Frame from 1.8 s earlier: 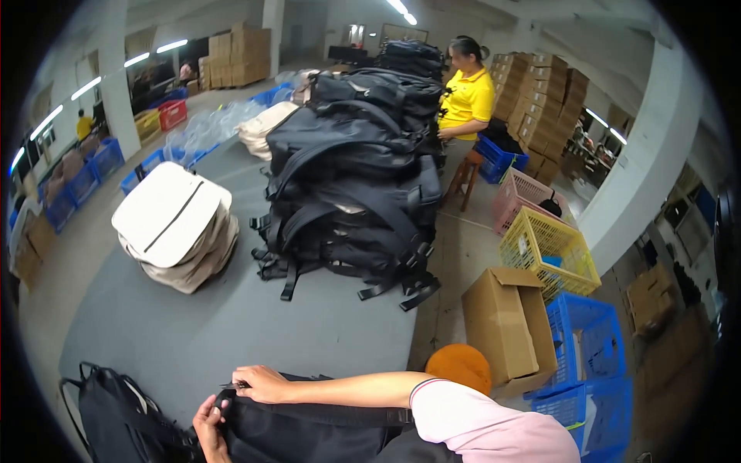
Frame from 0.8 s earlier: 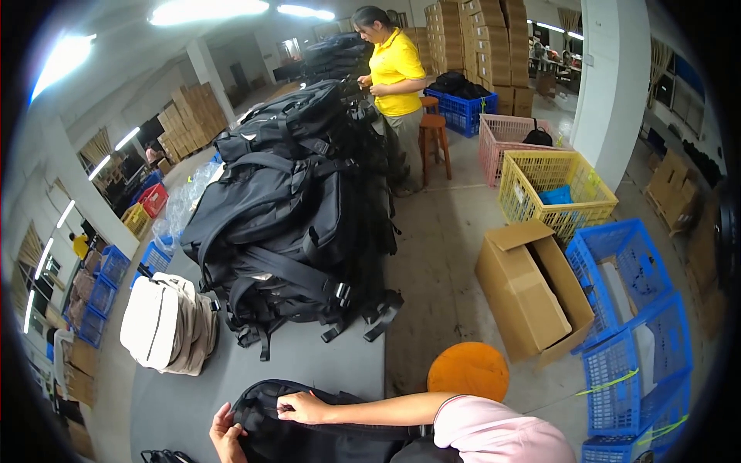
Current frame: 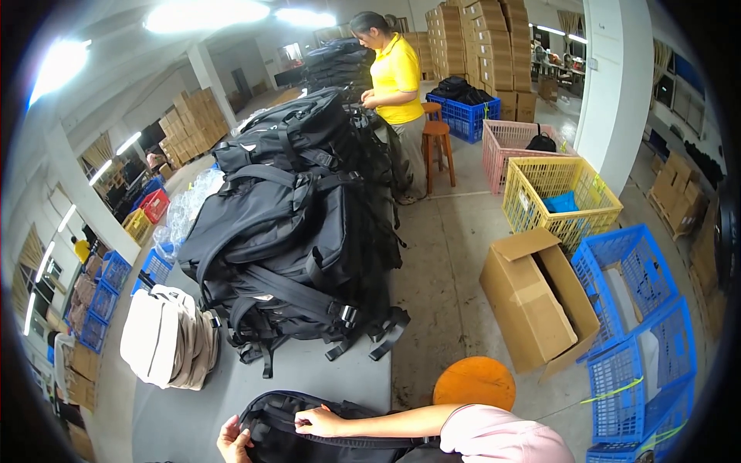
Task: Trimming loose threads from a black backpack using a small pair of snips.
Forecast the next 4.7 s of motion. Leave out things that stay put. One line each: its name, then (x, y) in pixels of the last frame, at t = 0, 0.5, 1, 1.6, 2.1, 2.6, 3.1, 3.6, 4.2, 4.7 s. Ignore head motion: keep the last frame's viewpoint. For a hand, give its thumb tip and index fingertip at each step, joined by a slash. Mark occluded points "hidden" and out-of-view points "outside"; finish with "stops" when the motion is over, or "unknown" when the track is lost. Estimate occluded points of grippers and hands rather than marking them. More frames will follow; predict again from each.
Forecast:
black backpack: (326, 443) (327, 444) (326, 444) (323, 445) (317, 442) (287, 461) (284, 460) (318, 455) (274, 438) (260, 202)
thread snips with orange cord: (302, 422) (307, 424) (309, 425) (299, 421) (285, 422) (257, 421) (256, 422) (336, 412) (274, 376) hidden
left hand: (249, 430)/(236, 414) (250, 439)/(239, 416) (252, 437)/(241, 416) (250, 443)/(240, 419) (242, 434)/(238, 425) (235, 435)/(235, 425) (237, 434)/(234, 424) outside outside (214, 242)/(223, 246)
right hand: (297, 431)/(301, 428) (300, 433)/(304, 430) (302, 434)/(306, 431) (292, 427)/(296, 424) (280, 429)/(282, 424) (259, 426)/(253, 418) (258, 426)/(252, 420) (331, 424)/(337, 417) (273, 394)/(271, 371) (338, 218)/(331, 201)

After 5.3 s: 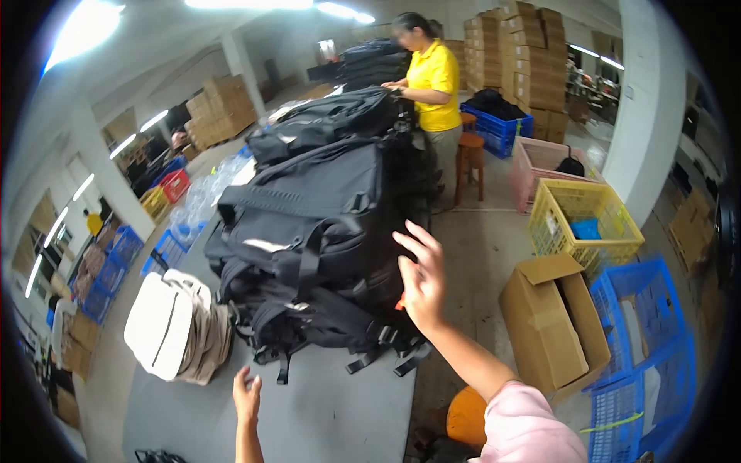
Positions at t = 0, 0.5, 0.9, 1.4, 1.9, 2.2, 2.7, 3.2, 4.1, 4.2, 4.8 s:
black backpack: (160, 457) (160, 457) hidden outside outside (312, 462) (301, 452) (310, 446) outside stops
thread snips with orange cord: hidden (269, 445) (241, 414) (245, 421) (269, 407) (260, 391) (277, 413) (278, 413) (264, 403) (264, 414) (262, 406)
left hand: (260, 380)/(247, 366) outside outside outside outside outside (243, 449)/(241, 448) (255, 433)/(249, 431) (250, 427)/(254, 422) stops
right hand: (401, 259)/(401, 238) (262, 453)/(266, 453) (238, 425)/(245, 429) (237, 430)/(244, 433) (268, 412)/(271, 417) (257, 395)/(259, 394) (274, 417)/(275, 413) (277, 415)/(277, 411) (261, 412)/(261, 410) (260, 421)/(258, 416) (262, 417)/(265, 413)

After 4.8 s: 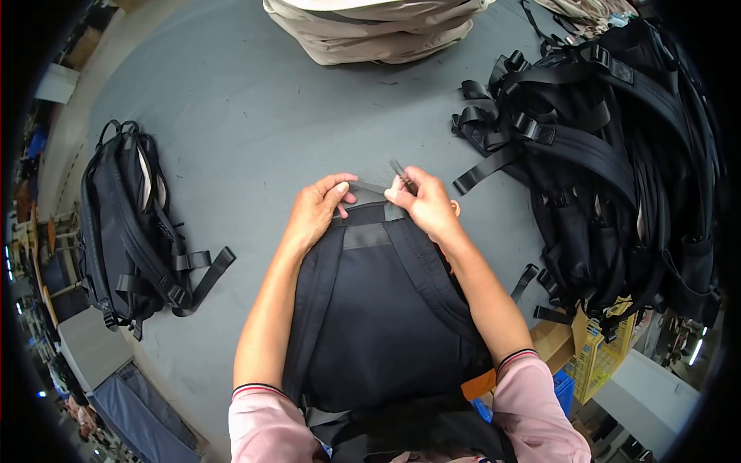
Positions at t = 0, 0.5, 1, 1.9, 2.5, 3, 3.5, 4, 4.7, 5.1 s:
thread snips with orange cord: (404, 178) (392, 188) (428, 189) (416, 198) (405, 189) (420, 187) (413, 189) (410, 191) (409, 196) (414, 191)
left hand: (347, 184)/(356, 180) (345, 184)/(355, 180) (377, 173)/(384, 169) (381, 177)/(390, 174) (369, 179)/(375, 178) (381, 168)/(381, 182) (381, 170)/(384, 179) (382, 171)/(385, 180) (388, 173)/(387, 185) (390, 173)/(389, 183)
right hand: (384, 191)/(394, 190) (383, 197)/(387, 186) (419, 194)/(428, 185) (415, 203)/(417, 194) (395, 198)/(396, 192) (416, 195)/(418, 178) (421, 199)/(418, 183) (422, 200)/(416, 183) (426, 193)/(417, 186) (422, 192)/(418, 181)

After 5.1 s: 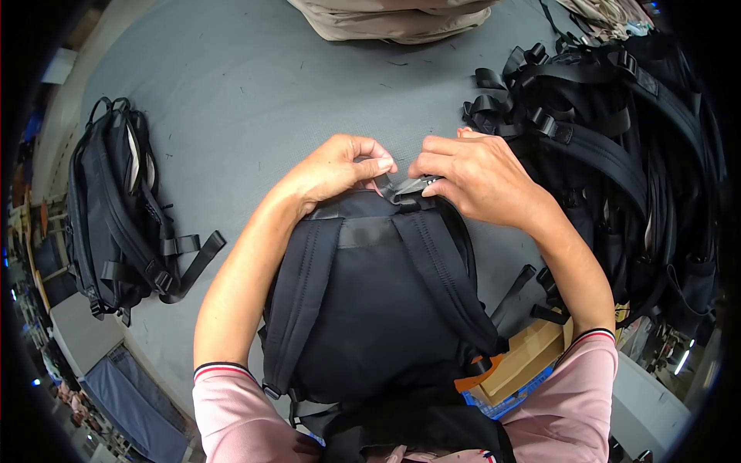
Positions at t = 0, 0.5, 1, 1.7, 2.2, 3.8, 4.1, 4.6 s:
thread snips with orange cord: (421, 183) (423, 181) (450, 165) (360, 152) (366, 174) (372, 217) (334, 215) (402, 193)
left hand: (395, 162)/(393, 172) (393, 164)/(394, 172) (307, 187)/(317, 176) (347, 187)/(345, 179) (344, 187)/(347, 177) (334, 263)/(324, 240) (335, 264)/(316, 241) (322, 278)/(310, 253)
right hand: (430, 185)/(426, 172) (433, 189)/(424, 173) (427, 167)/(427, 151) (359, 160)/(360, 153) (378, 181)/(372, 163) (362, 221)/(358, 210) (335, 226)/(337, 206) (392, 201)/(405, 182)

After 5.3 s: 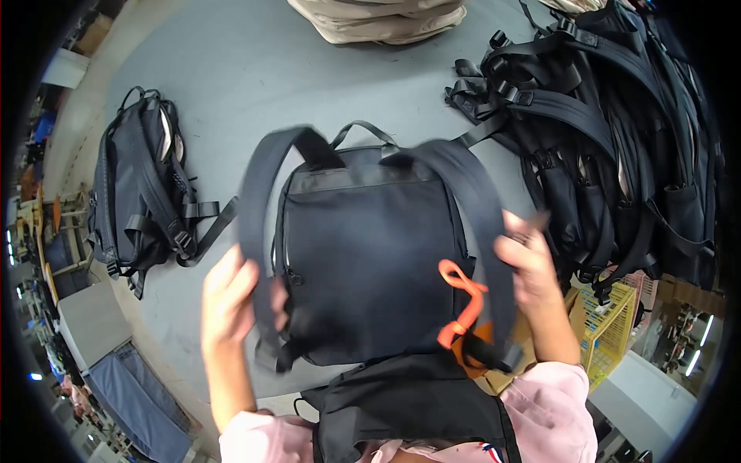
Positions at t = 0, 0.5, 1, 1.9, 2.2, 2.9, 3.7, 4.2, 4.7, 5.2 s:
black backpack: (370, 255) (368, 250) (361, 275) (363, 308) (362, 313) (359, 320) (347, 320) (352, 340) (339, 340) (340, 326)
thread snips with orange cord: (530, 227) (441, 286) (348, 259) (387, 319) (428, 353) (392, 344) (328, 329) (367, 341) (339, 370) (372, 364)
left hand: (250, 263)/(262, 256) (326, 235)/(336, 238) (334, 274)/(346, 272) (380, 360)/(355, 341) (380, 358)/(366, 332) (378, 367)/(364, 341) (300, 363)/(317, 347) (332, 387)/(317, 348) (335, 396)/(319, 344) (298, 334)/(314, 308)
right hand: (496, 236)/(482, 211) (426, 255)/(437, 242) (331, 264)/(344, 245) (397, 315)/(385, 315) (404, 359)/(408, 347) (401, 342)/(400, 343) (301, 341)/(309, 328) (349, 342)/(363, 324) (344, 372)/(345, 371) (351, 359)/(354, 354)

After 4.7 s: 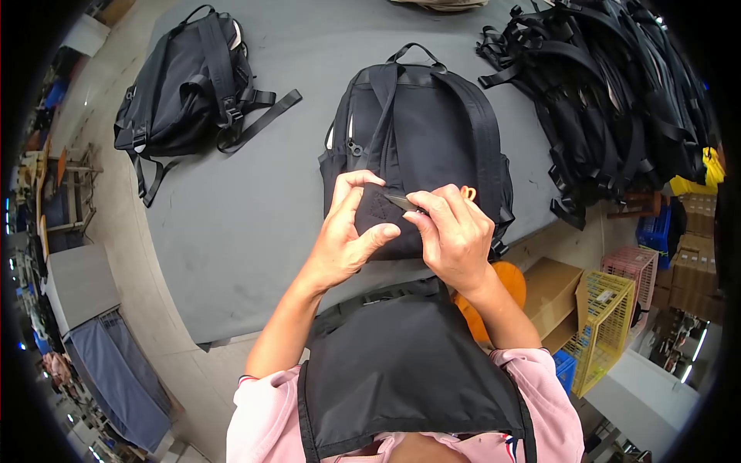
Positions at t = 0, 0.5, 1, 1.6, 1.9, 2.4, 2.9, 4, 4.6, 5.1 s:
thread snips with orange cord: (408, 205) (435, 216) (411, 213) (410, 184) (400, 189) (402, 196) (423, 172) (416, 205) stops
left hand: (403, 233)/(383, 186) (364, 169)/(379, 154) (361, 171)/(347, 163) (367, 180)/(370, 185) (372, 189)/(375, 197) (370, 192)/(375, 198) (381, 204)/(386, 169) (379, 212)/(375, 171) (388, 219)/(383, 174) (390, 219)/(385, 173)
right hand: (411, 213)/(418, 199) (411, 215)/(418, 201) (404, 215)/(401, 203) (401, 190)/(409, 172) (404, 194)/(408, 181) (406, 200)/(410, 188) (401, 176)/(393, 170) (415, 208)/(421, 193) (422, 215)/(430, 201) (422, 213)/(429, 202)

